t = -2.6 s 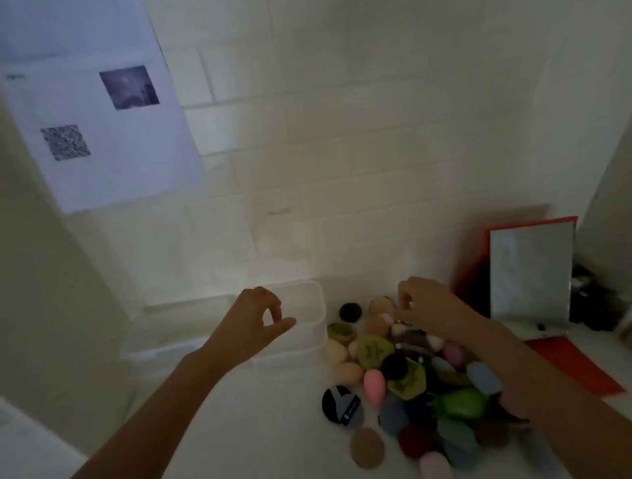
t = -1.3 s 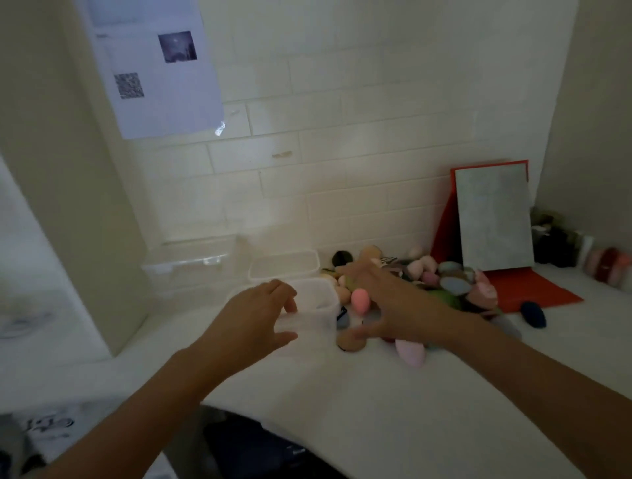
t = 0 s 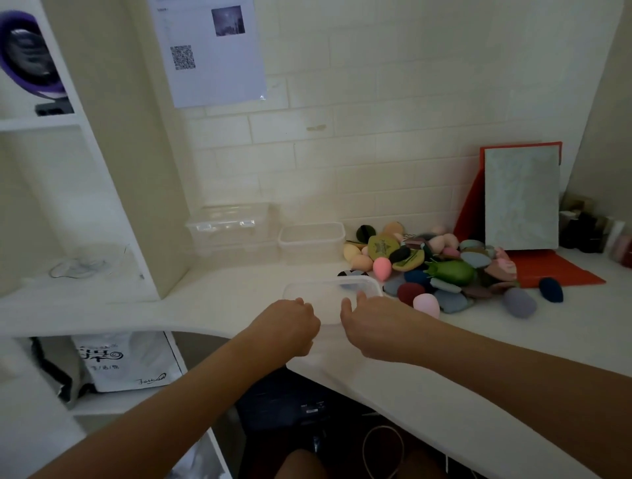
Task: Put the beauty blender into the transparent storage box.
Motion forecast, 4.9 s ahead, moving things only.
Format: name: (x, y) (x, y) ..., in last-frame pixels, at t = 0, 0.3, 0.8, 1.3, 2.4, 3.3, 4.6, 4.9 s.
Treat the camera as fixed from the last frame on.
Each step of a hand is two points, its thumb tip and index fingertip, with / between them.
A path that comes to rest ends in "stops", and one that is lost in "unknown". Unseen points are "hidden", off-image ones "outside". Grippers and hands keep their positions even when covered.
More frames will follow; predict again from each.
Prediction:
clear storage box with hinged lid: (332, 318) (334, 319) (333, 323) (339, 317) (344, 321) (313, 301) (318, 300) (322, 305)
dark red beauty blender: (411, 292) (411, 292) (411, 292) (411, 292) (406, 289) (372, 228) hidden (295, 301)
left hand: (314, 328)/(311, 310) (301, 330)/(295, 326) (321, 325)/(310, 304) (313, 259)/(299, 272) (286, 290)/(250, 256) (258, 262)/(262, 263) (294, 302)/(299, 282) (294, 303)/(300, 279)
right hand: (369, 324)/(343, 289) (372, 330)/(342, 299) (348, 326)/(342, 295) (363, 305)/(373, 280) (402, 290)/(400, 285) (360, 228)/(367, 221) (292, 299)/(292, 301) (303, 293)/(297, 290)

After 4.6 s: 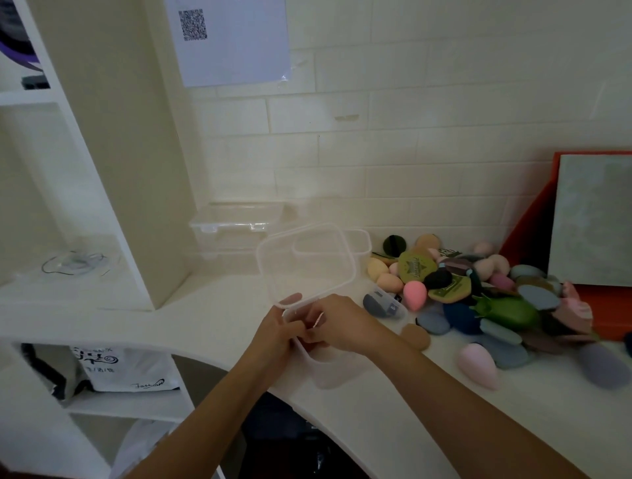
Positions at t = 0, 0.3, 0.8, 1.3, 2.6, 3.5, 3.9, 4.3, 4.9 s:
dark red beauty blender: hidden (308, 337) (309, 337) (308, 336) hidden (303, 330) (302, 325) (300, 323) hidden
hot pink beauty blender: (415, 295) (415, 295) (412, 294) (356, 289) (308, 345) (311, 343) (307, 339) (304, 342) (300, 347)
peach beauty blender: (390, 283) (390, 283) (390, 283) (390, 283) (390, 283) (387, 274) (330, 332) (324, 340) (321, 339)
left hand: (306, 338)/(314, 309) (306, 338)/(315, 305) (300, 337)/(314, 306) (304, 330)/(307, 320) (312, 334)/(320, 345) (318, 347)/(326, 336) (323, 344)/(324, 318) (316, 349)/(319, 328) (316, 332)/(315, 318)
right hand: (304, 333)/(304, 333) (318, 327)/(311, 319) (410, 294)/(403, 291) (359, 286)/(359, 280) (322, 343)/(315, 335) (386, 267)/(386, 259) (327, 330)/(311, 322) (326, 342)/(305, 332) (305, 346)/(307, 338)

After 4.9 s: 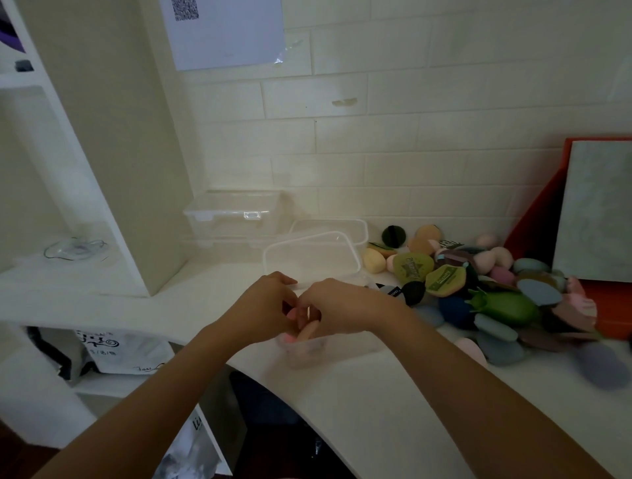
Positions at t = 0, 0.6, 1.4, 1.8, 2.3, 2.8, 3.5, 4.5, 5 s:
hot pink beauty blender: (288, 337) (299, 317) hidden hidden hidden hidden hidden hidden hidden
peach beauty blender: (308, 330) (298, 336) (300, 348) (301, 354) hidden hidden hidden (305, 355) (305, 355)
rose pink beauty blender: (503, 276) (503, 276) (503, 276) (487, 260) (468, 240) (449, 221) (316, 302) stops
left hand: (304, 322)/(304, 309) (306, 315)/(310, 301) (298, 315)/(309, 327) (306, 316)/(307, 342) (313, 318)/(307, 338) (312, 317)/(309, 333) (308, 320)/(305, 335) (312, 320)/(325, 323) (313, 318)/(325, 312)
right hand: (291, 336)/(295, 328) (294, 336)/(308, 325) (306, 335)/(306, 325) (448, 238)/(450, 243) (467, 264)/(491, 266) (440, 213)/(442, 204) (320, 299)/(316, 286) (445, 287)/(444, 269) (448, 299)/(453, 291)

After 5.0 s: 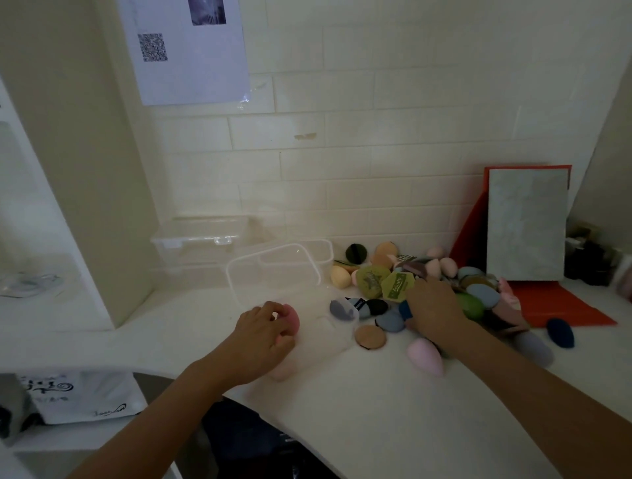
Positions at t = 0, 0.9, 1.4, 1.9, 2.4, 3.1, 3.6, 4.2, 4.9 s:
dark blue beauty blender: (407, 311) (309, 310) (305, 313) (306, 311) (305, 311) hidden hidden (305, 311) (305, 310)
yellow-beige beauty blender: (340, 277) (340, 277) (340, 277) (340, 277) (338, 269) (299, 329) (292, 331) stops
left hand: (289, 331)/(298, 326) (293, 330)/(295, 328) (298, 325)/(311, 311) (295, 328)/(311, 307) (293, 328)/(310, 306) (303, 339)/(299, 325) (295, 321)/(294, 324) (294, 318)/(307, 300) (295, 321)/(305, 298)
right hand: (406, 306)/(409, 299) (301, 315)/(311, 293) (309, 314)/(308, 296) (346, 259)/(344, 261) (337, 279)/(343, 265) (306, 334)/(296, 321) (301, 332)/(293, 323) (318, 300)/(315, 297) (352, 279)/(359, 268)

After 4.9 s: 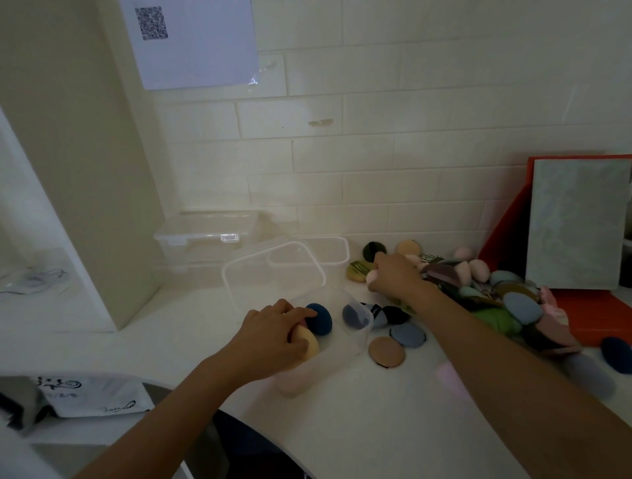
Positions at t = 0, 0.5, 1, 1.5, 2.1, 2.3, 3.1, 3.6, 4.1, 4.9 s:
clear storage box with hinged lid: (306, 344) (307, 346) (306, 345) (306, 345) (311, 349) (318, 351) (354, 372) (353, 372) (353, 372) (349, 368)
peach beauty blender: (293, 380) (293, 381) (293, 378) (293, 378) (294, 382) (300, 390) (328, 413) (326, 415) (325, 416) (322, 409)
dark blue beauty blender: (318, 319) (317, 324) (307, 314) (311, 314) (321, 321) (329, 327) (362, 346) (361, 348) (362, 347) (356, 345)
yellow-beige beauty blender: (305, 343) (305, 342) (300, 334) (303, 332) (311, 339) (319, 348) (348, 372) (349, 375) (350, 372) (344, 364)
pale peach-pink beauty blender: (373, 279) (324, 309) (318, 344) (316, 354) (326, 369) (329, 375) (360, 400) (360, 402) (357, 402) (353, 395)
navy beauty blender: (617, 355) (617, 355) (617, 355) (617, 355) (617, 355) (617, 355) hidden hidden (484, 282) (432, 346)
left hand: (307, 331)/(318, 304) (305, 330)/(319, 308) (309, 322)/(313, 300) (303, 321)/(311, 298) (311, 325)/(319, 301) (319, 333)/(325, 305) (351, 355)/(359, 321) (354, 359)/(361, 324) (356, 356)/(366, 324) (351, 356)/(358, 322)
right hand: (370, 282)/(377, 269) (321, 315)/(314, 299) (323, 347)/(314, 339) (313, 341)/(317, 341) (332, 331)/(330, 340) (432, 276)/(432, 279) (556, 324)/(585, 351) (560, 309)/(583, 306) (473, 292)/(471, 275) (443, 393)/(436, 355)

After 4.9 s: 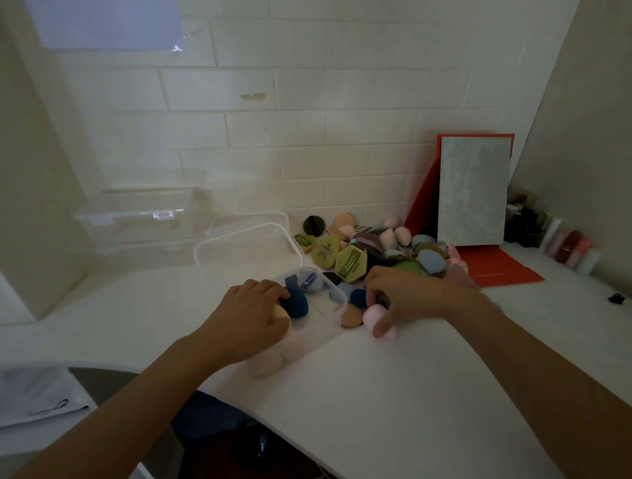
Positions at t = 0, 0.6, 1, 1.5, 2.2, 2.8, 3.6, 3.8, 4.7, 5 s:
clear storage box with hinged lid: (288, 324) (286, 327) (286, 328) (285, 326) (281, 320) (280, 319) (275, 322) stops
dark blue beauty blender: (294, 303) (287, 304) (286, 302) (284, 300) (279, 302) (279, 302) (278, 300) (276, 300) (272, 297) (277, 301)
yellow-beige beauty blender: (281, 317) (279, 316) (278, 315) (276, 314) hidden hidden hidden hidden (267, 318) hidden
light pink beauty blender: (378, 320) (308, 307) (303, 314) (297, 313) (294, 309) (294, 310) (288, 308) (286, 308) (288, 306) (291, 306)
pale mint beauty blender: hidden hidden hidden hidden (393, 253) (371, 223) (305, 300) (303, 309) (301, 325) (305, 332)
left hand: (289, 312)/(296, 284) (285, 314)/(295, 292) (287, 313)/(289, 302) (301, 312)/(294, 292) (286, 308)/(305, 298) (284, 308)/(304, 296) (284, 307)/(292, 308) (287, 306)/(290, 310) (259, 295)/(292, 301) (304, 312)/(298, 304)
right hand: (368, 335)/(364, 305) (315, 313)/(297, 309) (302, 313)/(294, 304) (296, 322)/(292, 297) (382, 225)/(381, 230) (370, 229)/(362, 215) (305, 304)/(290, 303) (303, 308)/(288, 311) (302, 310)/(300, 300) (307, 305)/(308, 298)

